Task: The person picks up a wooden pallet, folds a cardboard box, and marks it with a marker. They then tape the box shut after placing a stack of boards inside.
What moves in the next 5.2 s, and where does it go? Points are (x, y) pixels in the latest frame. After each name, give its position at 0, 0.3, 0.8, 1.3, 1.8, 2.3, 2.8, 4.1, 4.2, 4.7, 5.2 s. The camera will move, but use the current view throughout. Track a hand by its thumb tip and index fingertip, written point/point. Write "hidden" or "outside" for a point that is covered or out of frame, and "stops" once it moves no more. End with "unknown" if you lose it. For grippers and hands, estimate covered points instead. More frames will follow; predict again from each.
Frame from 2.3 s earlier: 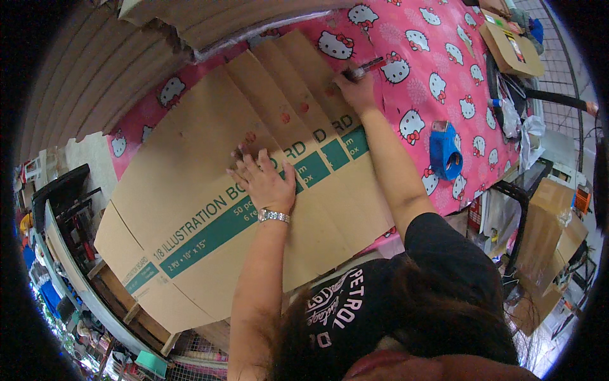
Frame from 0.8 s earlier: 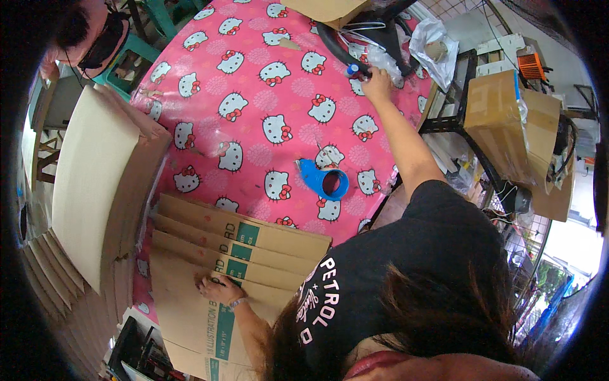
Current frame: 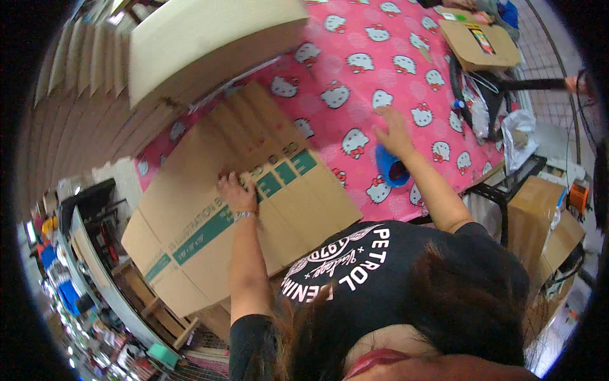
stack of flattened cardboard boxes: (238, 198) (227, 215) (193, 238) (195, 236) (212, 234) (190, 277) (198, 263) (193, 274) (188, 273) (212, 264) (225, 251)
cardboard illustration board box: (214, 214) (211, 228) (185, 244) (191, 237) (212, 231) (192, 268) (200, 253) (201, 239) (196, 240) (226, 222) (232, 210)
left hand: (250, 180)/(233, 172) (204, 226)/(192, 226) (161, 298)/(166, 301) (162, 269)/(162, 268) (160, 269)/(170, 266) (152, 301)/(160, 294) (171, 284)/(177, 278) (167, 273)/(175, 272) (170, 275)/(180, 272) (178, 265)/(182, 264) (167, 257)/(174, 257)
right hand: (380, 127)/(383, 109) (334, 163)/(336, 143) (332, 165)/(348, 147) (328, 161)/(352, 151) (334, 163)/(349, 161) (356, 156)/(371, 161) (362, 150)/(386, 142) (355, 210)/(381, 209) (356, 205)/(376, 194) (383, 196)/(385, 194) (390, 165)/(401, 168)

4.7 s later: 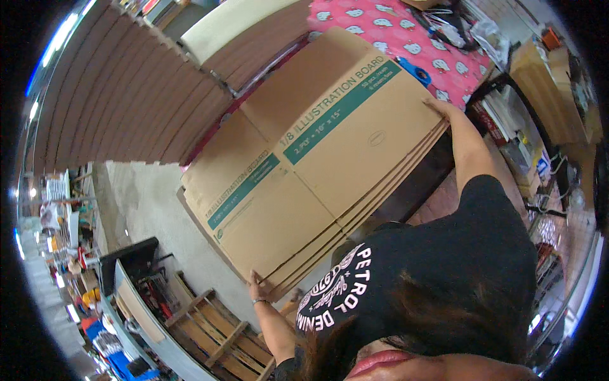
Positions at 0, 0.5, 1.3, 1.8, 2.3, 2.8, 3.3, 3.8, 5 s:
stack of flattened cardboard boxes: (309, 167) (321, 138) (316, 123) (383, 78) stops
cardboard illustration board box: (304, 160) (303, 150) (303, 141) (301, 140) (252, 231) (248, 189) (255, 232) (233, 234) (219, 195)
blue tape dispenser: (416, 72) (406, 79) (451, 79) stops
left hand: (249, 273)/(253, 277) (234, 267)/(242, 269) (320, 230)/(295, 207) (310, 231)/(301, 217) (96, 183)/(97, 179) (61, 129)/(63, 131) (81, 234)/(81, 236) (106, 241)/(102, 235) (188, 275)/(185, 271)
right hand: (420, 104)/(421, 110) (411, 85)/(421, 89) (417, 84)/(422, 85) (422, 91)/(425, 93) (377, 249)/(345, 228) (418, 164)/(405, 154) outside (385, 166)/(343, 164) (310, 125)/(276, 73)

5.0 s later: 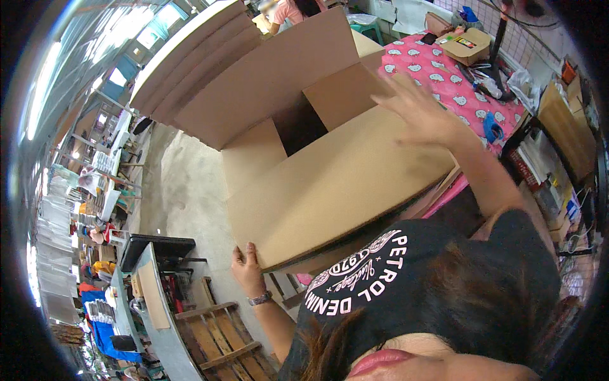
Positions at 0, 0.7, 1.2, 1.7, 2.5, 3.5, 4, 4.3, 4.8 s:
cardboard illustration board box: (319, 167) (365, 152) (345, 144) (345, 154) (335, 154) (345, 159) (349, 150) (346, 147) (358, 136)
blue tape dispenser: (492, 128) (492, 128) (489, 117) (334, 83) (308, 124) (272, 155) (428, 52) (451, 98) (433, 117)
left hand: (251, 239)/(246, 237) (286, 173)/(271, 153) (279, 176)/(273, 164) (288, 171)/(286, 158) (275, 149)/(281, 154) (284, 187)/(238, 167) (273, 194)/(251, 171) (273, 188)/(255, 170) (441, 127)/(417, 116)
right hand: (399, 131)/(383, 89) (373, 101)/(370, 93) (484, 117)/(490, 112) (342, 104)/(318, 75) (324, 136)/(292, 117) (278, 153)/(250, 155) (435, 62)/(401, 46) (453, 114)/(440, 90) (436, 110)/(427, 108)

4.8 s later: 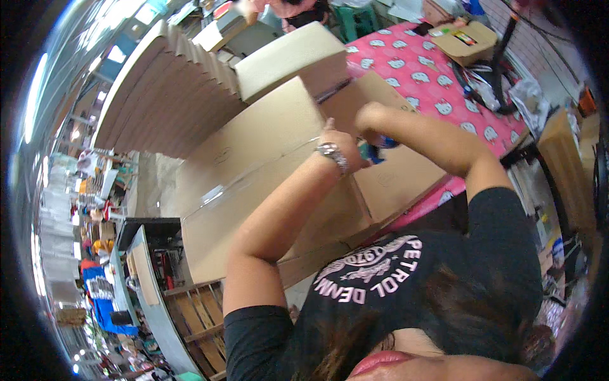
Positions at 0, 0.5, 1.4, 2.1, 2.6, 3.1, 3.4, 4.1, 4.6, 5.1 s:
cardboard illustration board box: (271, 181) (256, 191) (232, 230) (253, 205) (274, 190) (262, 200) (268, 211) (257, 222) (251, 222) (291, 202)
blue tape dispenser: (376, 148) (426, 131) stops
paper-wrapped pack of boards: (288, 57) (288, 57) (288, 57) (288, 57) (292, 75) (309, 45) (311, 29) (268, 219) (257, 217) (257, 217)
left hand: (376, 167)/(353, 148) (166, 223)/(162, 221) (174, 307)/(184, 288) (294, 288)/(292, 277) (303, 255)/(301, 238) (297, 253)/(298, 245) (261, 269)/(254, 272) (286, 289)/(273, 285) (259, 278)/(258, 271) (313, 296)/(311, 294)
right hand: (387, 134)/(380, 130) (370, 138)/(367, 124) (307, 146)/(297, 134) (289, 113)/(286, 99) (340, 69)/(342, 71) (349, 24)/(343, 28) outside (263, 181)/(266, 176) (285, 226)/(287, 216) (329, 128)/(313, 106)

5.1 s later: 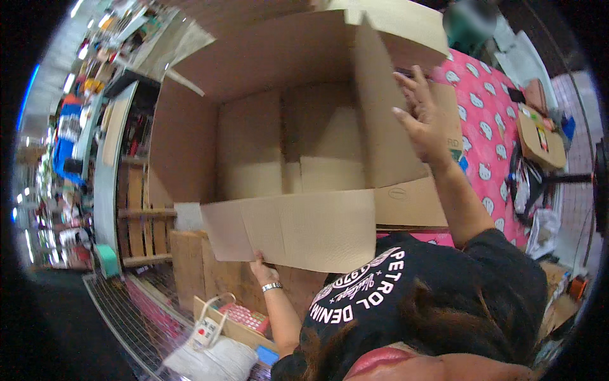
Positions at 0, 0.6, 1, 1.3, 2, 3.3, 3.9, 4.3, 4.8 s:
cardboard illustration board box: (290, 148) (258, 129) stops
paper-wrapped pack of boards: (400, 21) (388, 24) (383, 42) (405, 19) (288, 116) (289, 161) hidden hidden hidden
bundle of paper-wrapped board packs: hidden hidden hidden hidden (426, 12) (389, 34) (411, 76) (414, 95) (434, 56)
left hand: (255, 249)/(254, 244) (287, 81)/(273, 65) (377, 45)/(368, 59) (364, 22)/(385, 28) (265, 104)/(286, 100) (289, 86)/(278, 79) (367, 61)/(354, 75) (367, 77)/(373, 89) (388, 59)/(382, 57)
right hand: (390, 113)/(391, 80) (427, 55)/(438, 62) (446, 57)/(441, 59) (471, 26)/(474, 22) (279, 74)/(265, 6) (424, 63)/(421, 68) (426, 116)/(418, 121) (444, 94)/(443, 99) (468, 84)/(466, 73)

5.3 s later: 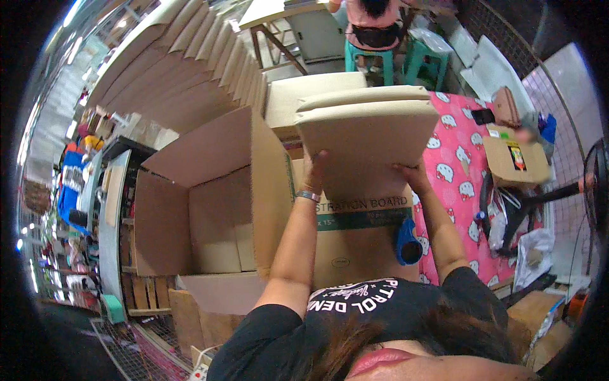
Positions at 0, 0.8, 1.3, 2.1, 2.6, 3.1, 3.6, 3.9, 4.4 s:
paper-wrapped pack of boards: (245, 224) (245, 224) (245, 224) (257, 229) (258, 185) stops
bundle of paper-wrapped board packs: (366, 138) (113, 232) (197, 218) (203, 216) stops
bundle of paper-wrapped board packs: (304, 91) (304, 91) (304, 91) (304, 91) (322, 103) (344, 106) (337, 111) (353, 110) (366, 107)
left hand: (324, 150)/(318, 139) (58, 217)/(59, 194) (178, 197)/(177, 192) (298, 176)/(291, 160) (282, 181)/(278, 179) (300, 61)/(300, 65) (282, 125)/(280, 129) (299, 129)/(302, 129) (319, 128)/(324, 128)
right hand: (397, 168)/(400, 150) (140, 141)/(167, 89) (217, 204)/(236, 201) (302, 90)/(311, 84) (361, 109)/(379, 129) (386, 116)/(387, 126) (383, 116)/(384, 128) (416, 104)/(403, 111) (423, 92)/(433, 94)

